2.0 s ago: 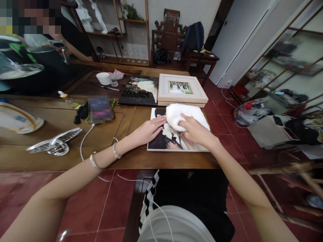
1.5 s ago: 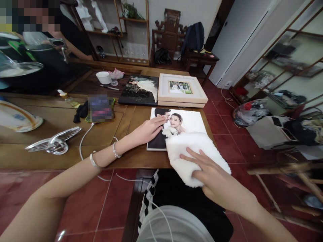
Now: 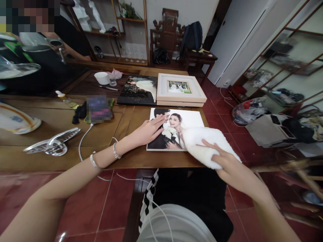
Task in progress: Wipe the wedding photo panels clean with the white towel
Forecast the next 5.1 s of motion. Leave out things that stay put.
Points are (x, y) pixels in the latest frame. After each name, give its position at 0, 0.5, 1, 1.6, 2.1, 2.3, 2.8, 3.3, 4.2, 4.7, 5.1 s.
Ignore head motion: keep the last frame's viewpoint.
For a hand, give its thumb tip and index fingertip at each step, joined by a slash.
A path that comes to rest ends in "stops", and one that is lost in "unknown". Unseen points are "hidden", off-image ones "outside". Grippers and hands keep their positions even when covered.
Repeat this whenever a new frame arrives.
white fluffy towel: (208, 145) (194, 113) (201, 135) (194, 126) (197, 132) (203, 153) (189, 118) (189, 133) (183, 116) (193, 151) (196, 123)
right hand: (220, 167)/(208, 169) (203, 126)/(195, 125) (212, 155)/(200, 155) (204, 142)/(194, 142) (207, 151)/(195, 151) (218, 174)/(208, 179) (193, 130)/(185, 130) (195, 152)/(180, 150) (183, 128)/(172, 124) (201, 173)/(185, 173) (192, 135)/(184, 132)

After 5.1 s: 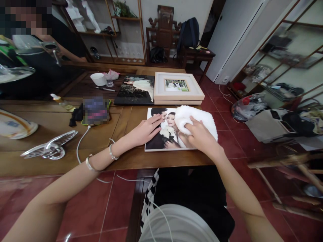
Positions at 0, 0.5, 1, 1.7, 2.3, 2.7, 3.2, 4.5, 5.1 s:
white fluffy towel: (195, 121) (173, 142) (198, 131) (166, 109) (197, 118) (204, 152) (190, 118) (190, 114) (197, 150)
right hand: (190, 134)/(183, 131) (175, 161)/(163, 166) (208, 147)/(196, 146) (175, 118)/(170, 118) (206, 132)/(199, 132) (222, 174)/(212, 180) (202, 131)/(198, 132) (192, 126)/(183, 123) (208, 173)/(195, 176)

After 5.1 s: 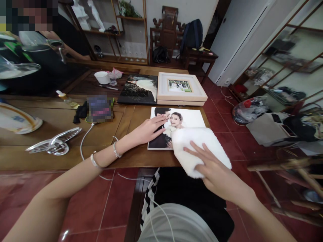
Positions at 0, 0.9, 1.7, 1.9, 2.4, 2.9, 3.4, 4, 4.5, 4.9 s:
white fluffy towel: (199, 151) (186, 114) (191, 131) (187, 117) (177, 120) (182, 153) (196, 124) (167, 110) (196, 112) (194, 114)
left hand: (165, 130)/(170, 121) (165, 130)/(170, 121) (165, 130)/(170, 121) (165, 130)/(170, 121) (163, 120)/(166, 109) (166, 128)/(168, 117) (168, 132)/(171, 119) (168, 133)/(172, 121) (167, 132)/(170, 120) (167, 134)/(166, 122)
right hand: (210, 173)/(197, 176) (186, 127)/(176, 124) (195, 148)/(181, 146) (186, 130)/(177, 128) (176, 135)/(166, 134) (191, 176)/(176, 180) (204, 137)/(198, 138) (180, 117)/(176, 118) (203, 123)/(203, 122) (199, 128)/(192, 128)

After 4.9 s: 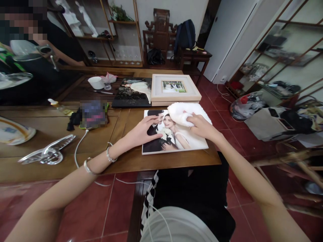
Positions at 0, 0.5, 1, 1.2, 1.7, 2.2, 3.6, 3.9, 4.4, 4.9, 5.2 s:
white fluffy towel: (188, 114) (197, 155) (190, 114) (192, 123) (196, 146) (188, 115) (183, 117) (191, 143) (183, 130) (182, 133) (184, 153)
left hand: (162, 135)/(161, 123) (161, 137)/(160, 124) (161, 136)/(161, 122) (160, 133)/(162, 120) (161, 133)/(162, 119) (160, 132)/(162, 119) (159, 132)/(162, 121) (156, 129)/(161, 121) stops
right hand: (194, 128)/(187, 129) (215, 178)/(206, 184) (190, 126)/(183, 123) (195, 140)/(187, 140) (202, 166)/(197, 170) (187, 129)/(182, 128) (179, 131)/(174, 128) (191, 163)/(183, 164) (182, 145)/(174, 143) (179, 151)/(170, 148) (188, 176)/(179, 177)

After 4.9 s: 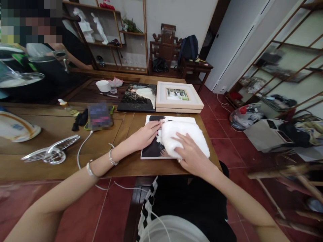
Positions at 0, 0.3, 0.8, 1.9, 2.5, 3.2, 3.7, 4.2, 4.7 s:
white fluffy towel: (184, 139) (185, 160) (193, 138) (200, 140) (158, 117) (195, 121) (201, 151) (192, 130) (191, 129)
right hand: (180, 157)/(172, 154) (189, 184)/(180, 184) (189, 151)/(180, 147) (193, 136)/(200, 144) (151, 119)/(156, 123) (190, 123)/(193, 127) (208, 170)/(204, 174) (194, 140)/(191, 140) (200, 143)/(188, 145)

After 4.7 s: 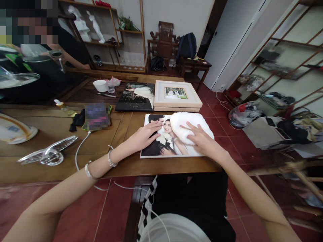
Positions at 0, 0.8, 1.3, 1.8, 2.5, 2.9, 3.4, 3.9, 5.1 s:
white fluffy towel: (190, 128) (190, 122) (195, 149) (187, 120) (192, 145) (183, 119) (191, 151) (184, 133) (195, 129)
right hand: (199, 142)/(187, 144) (196, 139)/(184, 138) (207, 171)/(191, 171) (187, 133)/(177, 129) (200, 166)/(186, 165) (178, 131)/(171, 125) (196, 172)/(181, 171) (186, 148)/(173, 145) (194, 142)/(185, 138)

